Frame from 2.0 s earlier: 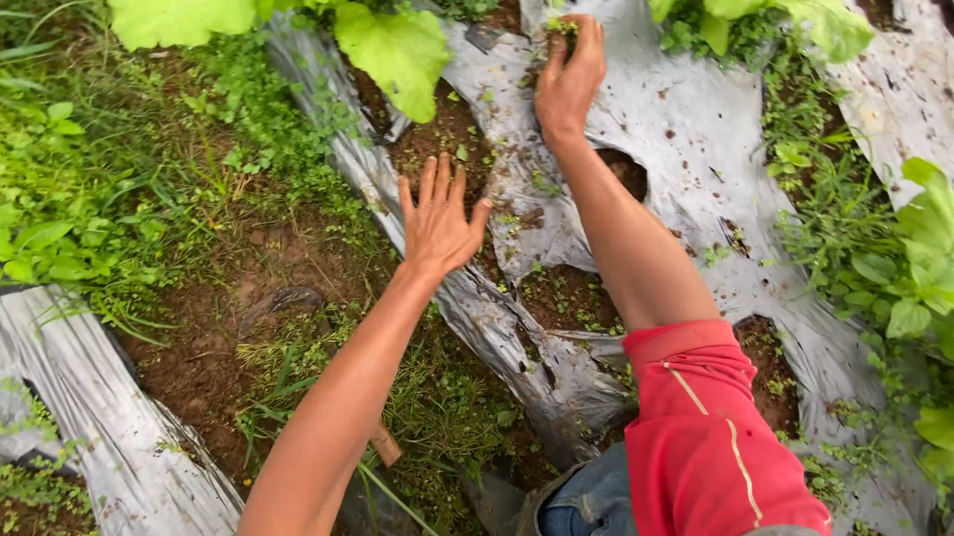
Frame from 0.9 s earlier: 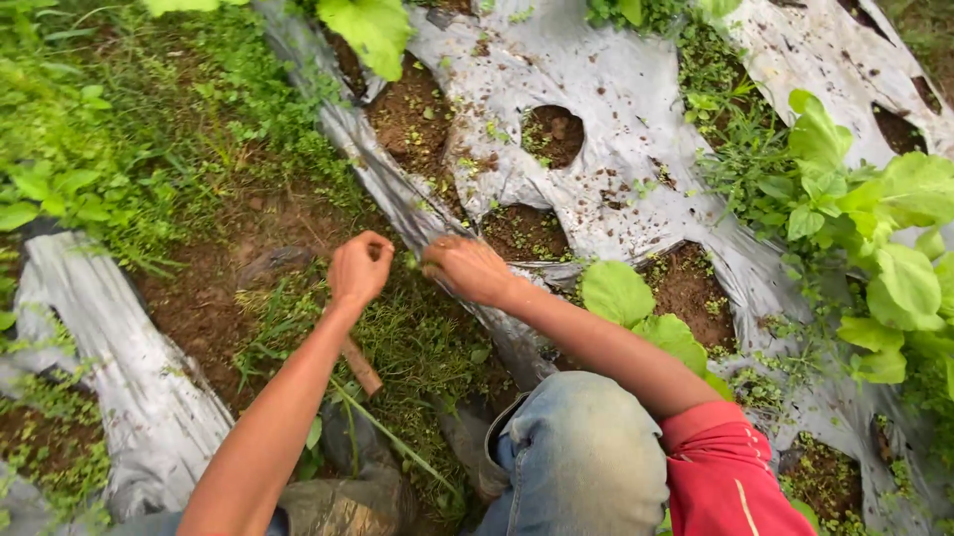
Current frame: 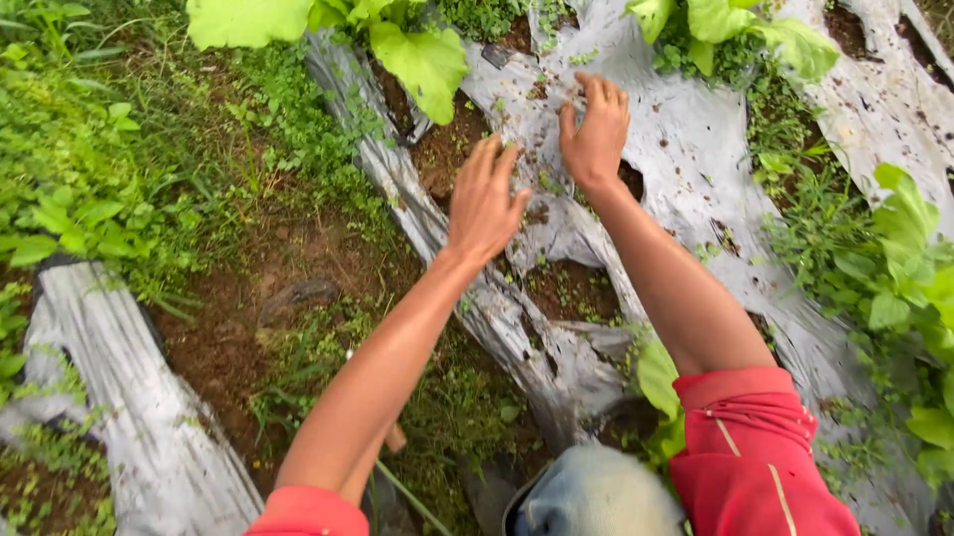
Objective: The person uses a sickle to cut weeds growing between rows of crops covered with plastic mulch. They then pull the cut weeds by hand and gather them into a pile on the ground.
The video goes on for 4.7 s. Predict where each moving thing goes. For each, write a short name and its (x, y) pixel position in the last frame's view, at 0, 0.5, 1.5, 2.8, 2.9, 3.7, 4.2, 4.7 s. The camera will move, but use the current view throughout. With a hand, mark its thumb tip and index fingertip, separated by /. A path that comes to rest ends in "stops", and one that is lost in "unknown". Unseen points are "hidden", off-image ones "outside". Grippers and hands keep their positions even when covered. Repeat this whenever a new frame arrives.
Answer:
left hand: (532, 186)/(518, 142) (555, 126)/(520, 66) (553, 123)/(520, 62) (552, 126)/(520, 66) (550, 126)/(518, 67) (551, 127)/(521, 82) (551, 123)/(522, 87) (535, 147)/(521, 112)
right hand: (570, 102)/(574, 79) (551, 1)/outside outside (517, 5)/outside (509, 15)/outside (482, 31)/(473, 17) (481, 24)/(472, 11) (466, 19)/(460, 14)

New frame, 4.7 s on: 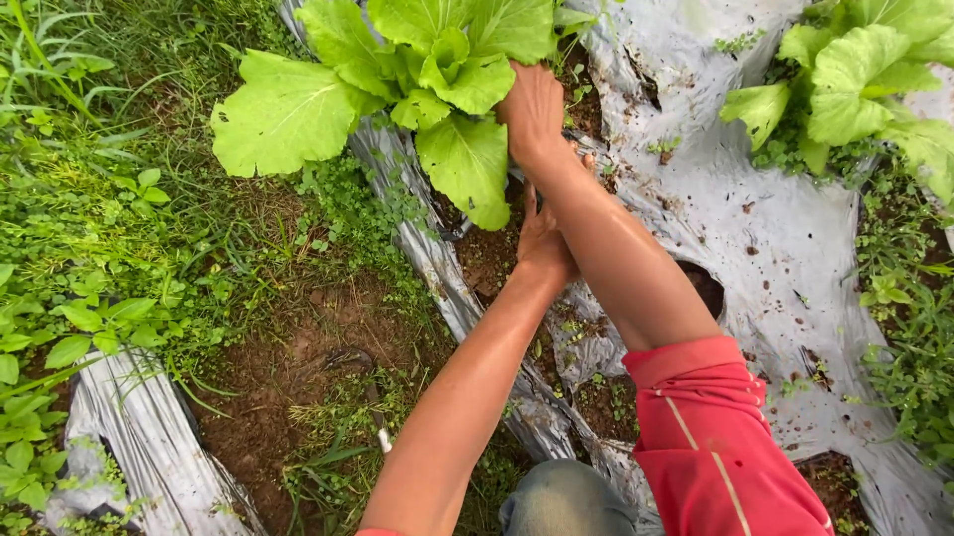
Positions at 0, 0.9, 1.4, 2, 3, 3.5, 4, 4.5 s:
handful of leafy green weeds: (546, 84) (551, 81) (551, 82) (567, 68) (570, 94) (549, 108) (583, 89) (580, 104)
left hand: (600, 246)/(584, 198) (617, 232)/(586, 169) stops
right hand: (530, 101)/(523, 96) (570, 107)/(560, 92) (564, 103)/(557, 109) (595, 73)/(578, 61) (567, 105)/(550, 94) (543, 120)/(523, 96) (583, 102)/(571, 88) (587, 112)/(569, 105)

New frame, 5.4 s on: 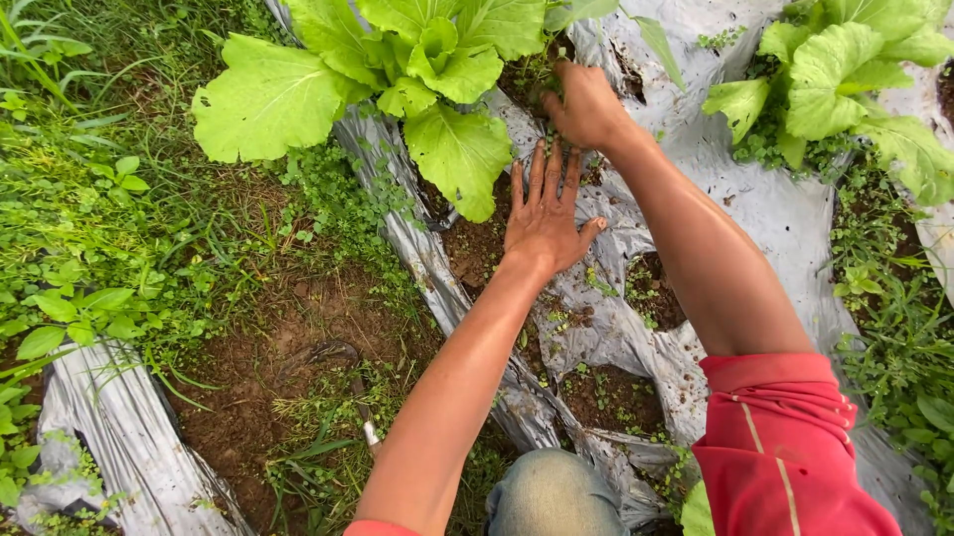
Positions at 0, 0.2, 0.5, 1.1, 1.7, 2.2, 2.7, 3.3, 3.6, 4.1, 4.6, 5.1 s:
handful of leafy green weeds: (553, 82) (560, 69) (545, 66) (598, 62) (425, 403) hidden hidden hidden hidden hidden hidden hidden
tuft of small-leaved green weeds: hidden hidden hidden hidden hidden hidden (345, 254) (362, 201) (349, 188) (386, 419) hidden hidden
left hand: (604, 217)/(575, 154) (604, 218)/(575, 153) (604, 218)/(575, 154) (603, 220)/(576, 151) (395, 402)/(396, 395) (317, 463)/(310, 462) (392, 310)/(382, 283) (395, 191)/(392, 191) (364, 174)/(377, 174) (355, 296)/(337, 273) (383, 279)/(388, 284) (408, 279)/(400, 268)
right hand: (541, 97)/(548, 78) (557, 86)/(573, 55) (547, 91)/(555, 76) (592, 71)/(589, 57) (419, 458)/(418, 410) (511, 468)/(498, 452) (464, 315)/(444, 285) (430, 250)/(425, 200) (423, 250)/(425, 197) (426, 253)/(426, 198) (428, 254)/(425, 203) (426, 257)/(422, 211)

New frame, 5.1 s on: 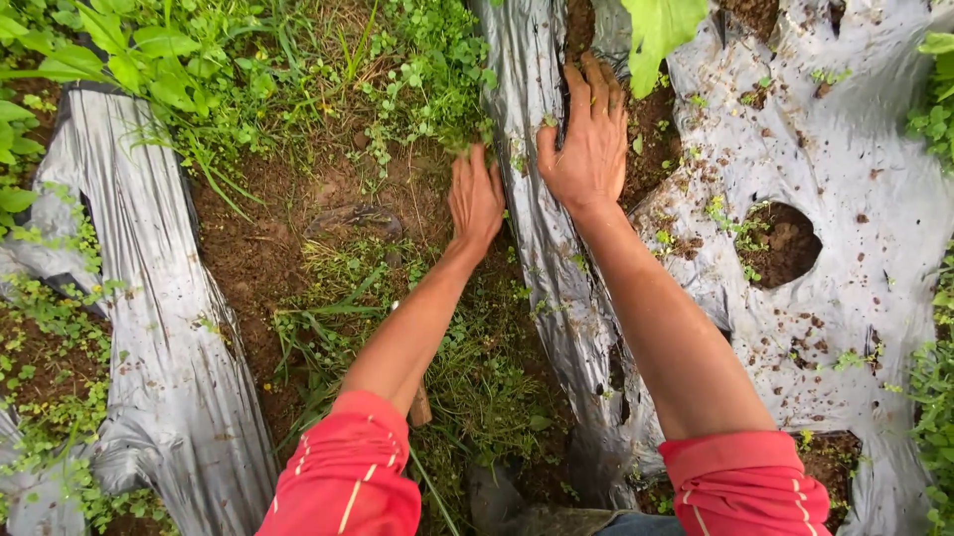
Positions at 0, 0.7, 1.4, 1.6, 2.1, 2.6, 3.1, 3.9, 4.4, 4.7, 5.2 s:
left hand: (489, 163)/(484, 147) (487, 168)/(476, 169) (473, 156)/(474, 139) (454, 153)/(453, 153) (493, 253)/(498, 256) (494, 171)/(477, 146) (488, 195)/(486, 173) (483, 172)/(485, 167) (476, 201)/(484, 193) (441, 298)/(450, 307) (432, 181)/(424, 163)

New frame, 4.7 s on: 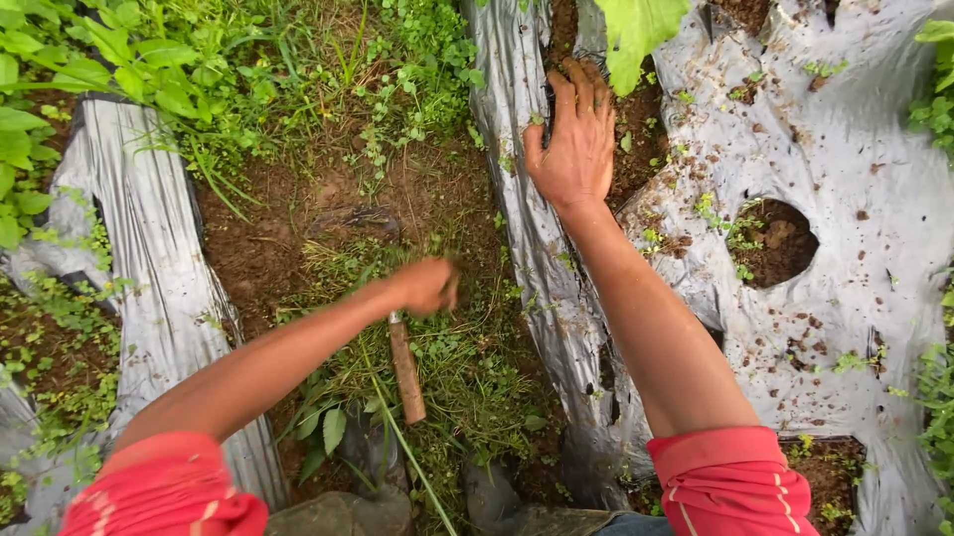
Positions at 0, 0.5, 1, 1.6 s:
left hand: (433, 300)/(442, 309) (428, 185)/(419, 168) (413, 185)/(408, 179) (455, 205)/(453, 176)

